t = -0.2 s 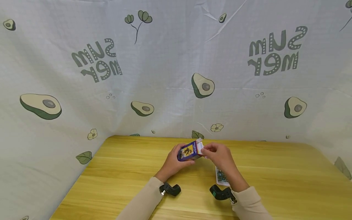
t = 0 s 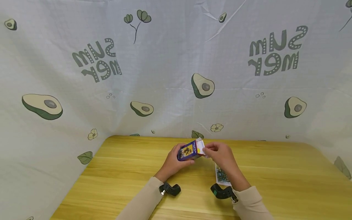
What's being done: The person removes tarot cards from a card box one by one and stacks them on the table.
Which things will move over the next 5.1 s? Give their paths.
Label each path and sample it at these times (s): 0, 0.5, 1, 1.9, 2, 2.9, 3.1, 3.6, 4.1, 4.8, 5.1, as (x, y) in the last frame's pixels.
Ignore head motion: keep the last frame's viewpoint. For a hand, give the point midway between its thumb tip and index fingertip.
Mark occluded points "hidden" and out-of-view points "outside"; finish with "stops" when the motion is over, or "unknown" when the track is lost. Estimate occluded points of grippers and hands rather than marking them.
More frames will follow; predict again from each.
white tarot card with yellow coin: (200, 147) (201, 146) (202, 147) (208, 147) (209, 146) (215, 145) (215, 146) (221, 147) (224, 150) (227, 157) (227, 160)
right hand: (211, 150) (214, 147) (218, 146) (228, 145) (228, 145) (236, 145) (236, 145) (239, 145) (240, 147) (242, 151) (242, 152)

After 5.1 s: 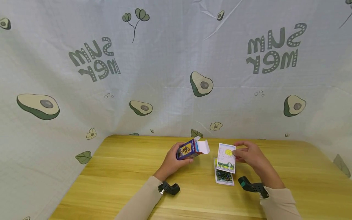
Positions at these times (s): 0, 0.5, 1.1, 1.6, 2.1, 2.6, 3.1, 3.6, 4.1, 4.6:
white tarot card with yellow coin: (226, 158) (226, 161) (226, 166) (224, 170) (223, 174) (223, 175) (223, 174) stops
right hand: (240, 150) (240, 153) (238, 157) (237, 161) (236, 165) (236, 167) (236, 166) stops

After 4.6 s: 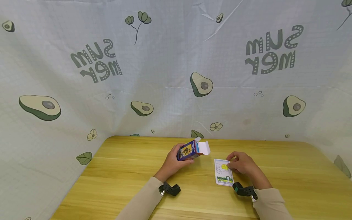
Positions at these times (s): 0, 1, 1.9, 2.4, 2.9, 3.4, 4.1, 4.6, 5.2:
right hand: (235, 164) (231, 154) (221, 146) (213, 146) (209, 148) (207, 151) (208, 151) (208, 150) (212, 148)

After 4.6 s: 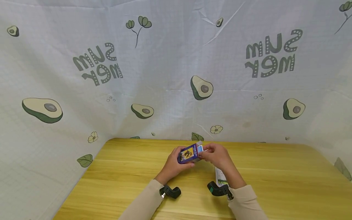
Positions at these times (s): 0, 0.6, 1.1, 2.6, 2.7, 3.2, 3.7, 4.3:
blue tarot card with seated figure: (200, 149) (202, 150) (203, 150) (211, 149) (212, 149) (215, 149) (221, 150) (225, 157)
right hand: (209, 153) (212, 151) (217, 150) (228, 148) (229, 148) (234, 147) (239, 148) (241, 152)

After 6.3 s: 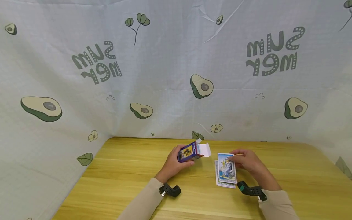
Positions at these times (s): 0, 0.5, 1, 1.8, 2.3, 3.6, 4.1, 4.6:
blue tarot card with seated figure: (227, 168) (223, 172) (224, 172) (225, 173) (225, 174) stops
right hand: (236, 158) (233, 161) (235, 162) (237, 164) (236, 165) (234, 159) (225, 150) (219, 147)

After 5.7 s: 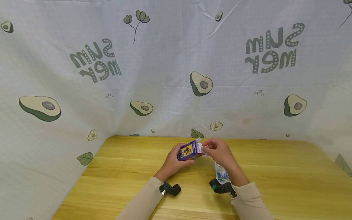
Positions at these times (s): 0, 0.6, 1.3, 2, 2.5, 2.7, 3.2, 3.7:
right hand: (210, 148) (207, 150) (208, 151) (209, 150) (212, 149) (213, 149) (215, 148) (217, 147)

